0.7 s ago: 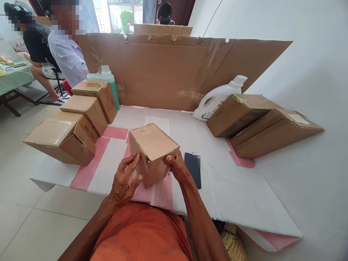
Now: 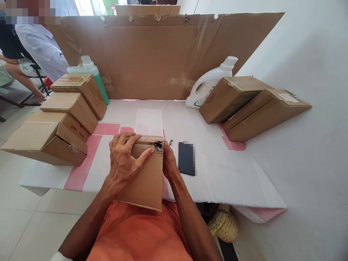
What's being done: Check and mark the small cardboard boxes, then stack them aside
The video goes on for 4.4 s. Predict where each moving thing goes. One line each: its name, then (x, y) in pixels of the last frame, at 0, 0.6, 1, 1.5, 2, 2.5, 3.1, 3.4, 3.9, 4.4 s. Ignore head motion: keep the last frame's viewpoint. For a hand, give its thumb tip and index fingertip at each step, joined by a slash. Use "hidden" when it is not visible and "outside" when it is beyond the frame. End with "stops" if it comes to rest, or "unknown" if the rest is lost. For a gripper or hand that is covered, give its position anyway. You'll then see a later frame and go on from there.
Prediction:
black and clear pen: (171, 144) (171, 144) (171, 144) (166, 155) (201, 136) (177, 144) (202, 150) (223, 160) (214, 175) (189, 168)
left hand: (150, 147)/(142, 135) (147, 150)/(136, 146) (142, 147)/(135, 145) (144, 149)/(133, 137) (148, 150)/(137, 138) (147, 149)/(136, 137) (144, 149)/(135, 138) (143, 148)/(136, 138) (144, 150)/(136, 137) (148, 152)/(138, 139)
right hand: (164, 139)/(151, 140) (152, 154)/(157, 135) (155, 150)/(153, 134) (171, 149)/(164, 147) (181, 134)/(181, 138) (167, 152)/(170, 143) (186, 137)/(187, 147) (224, 143)/(183, 133) (177, 145)/(167, 140) (158, 145)/(157, 146)

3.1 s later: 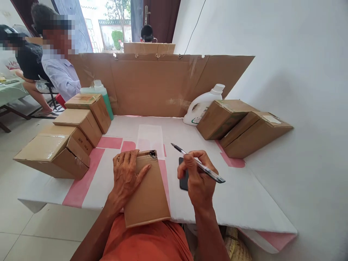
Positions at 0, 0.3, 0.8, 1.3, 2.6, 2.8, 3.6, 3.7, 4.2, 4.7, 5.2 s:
small cardboard box with a torn corner: (145, 188) (146, 190) (146, 191) (146, 191) (146, 190) (146, 191) (147, 191) (147, 190) (141, 206) stops
black and clear pen: (198, 163) (211, 170) (205, 181) (187, 177) (173, 155) (172, 155) (177, 161) stops
black smartphone: (183, 176) (183, 176) (183, 176) (183, 176) (183, 176) (183, 176) (192, 177) (198, 179) (176, 185) (165, 179) (165, 182)
left hand: (147, 163)/(139, 152) (146, 163)/(140, 152) (147, 164)/(140, 152) (151, 167)/(142, 154) (151, 167)/(141, 154) (151, 167)/(140, 153) (152, 166)/(141, 152) (152, 166)/(142, 152) (138, 167)/(140, 157) (134, 168)/(139, 156) (134, 169)/(139, 155)
right hand: (186, 153)/(187, 162) (217, 159)/(183, 150) (178, 160)/(168, 155) (161, 160)/(159, 161) (168, 158)/(167, 165) (162, 163)/(165, 168) (180, 176)/(182, 174) (183, 175)/(182, 173) (168, 161)/(144, 170) (165, 163)/(143, 172) (167, 165)/(143, 174)

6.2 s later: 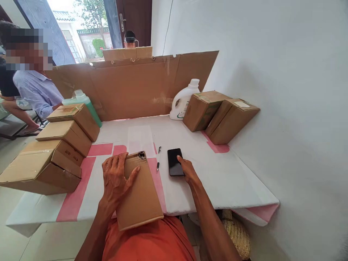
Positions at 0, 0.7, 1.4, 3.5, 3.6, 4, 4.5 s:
small cardboard box with a torn corner: (138, 191) (136, 179) (120, 179) hidden hidden (201, 128) (201, 128)
left hand: (137, 165)/(128, 154) (113, 168)/(111, 158) (89, 178)/(116, 170) unknown
right hand: (176, 153)/(177, 163) (156, 177)/(149, 169) (153, 161)/(141, 155) unknown

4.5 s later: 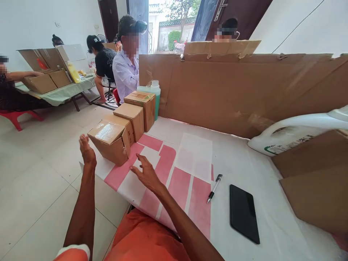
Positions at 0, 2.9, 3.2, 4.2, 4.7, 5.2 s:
small taped cardboard box with a loose flap: (111, 139) (194, 170) (193, 171) (185, 175) (189, 196) (185, 197)
left hand: (79, 137)/(87, 131) (172, 149)/(164, 141) unknown
right hand: (130, 168)/(133, 154) (226, 183)/(222, 172) (208, 186)/(206, 183) (199, 199)/(216, 184) (222, 185)/(211, 175) (221, 187)/(209, 175)

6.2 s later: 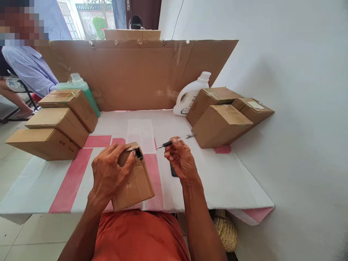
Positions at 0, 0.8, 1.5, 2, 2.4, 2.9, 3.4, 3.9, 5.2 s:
small taped cardboard box with a loose flap: (132, 180) (128, 178) (129, 178) (130, 178) (130, 179) (130, 180) (130, 181) (116, 190) (128, 183)
black and clear pen: (176, 141) (144, 172) hidden (152, 153) (156, 150) (156, 159) stops
black smartphone: (173, 170) (173, 170) (173, 170) (173, 170) (173, 170) (175, 164) (174, 179) hidden (179, 164)
left hand: (132, 152)/(131, 149) (135, 162)/(131, 146) (133, 162)/(131, 149) (134, 161)/(131, 148) (134, 161)/(130, 148) (134, 161)/(130, 149) (134, 162)/(131, 149) (127, 168)/(122, 169) (129, 162)/(131, 152)
right hand: (168, 139)/(167, 147) (145, 154)/(146, 155) (144, 157)/(144, 162) (159, 144)/(159, 156) (156, 157)/(159, 160) (169, 167)/(183, 164) (174, 176)/(171, 171) (158, 163)/(122, 181) (187, 154)/(181, 163)

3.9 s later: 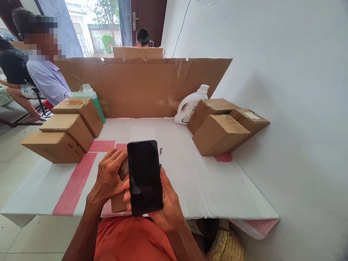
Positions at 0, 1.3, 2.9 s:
small taped cardboard box with a loose flap: (121, 188) (132, 183) (131, 164)
left hand: (132, 168)/(127, 170) (134, 163)/(136, 154) unknown
right hand: (161, 164)/(128, 179) (188, 160)/(182, 168) (144, 157)/(136, 153)

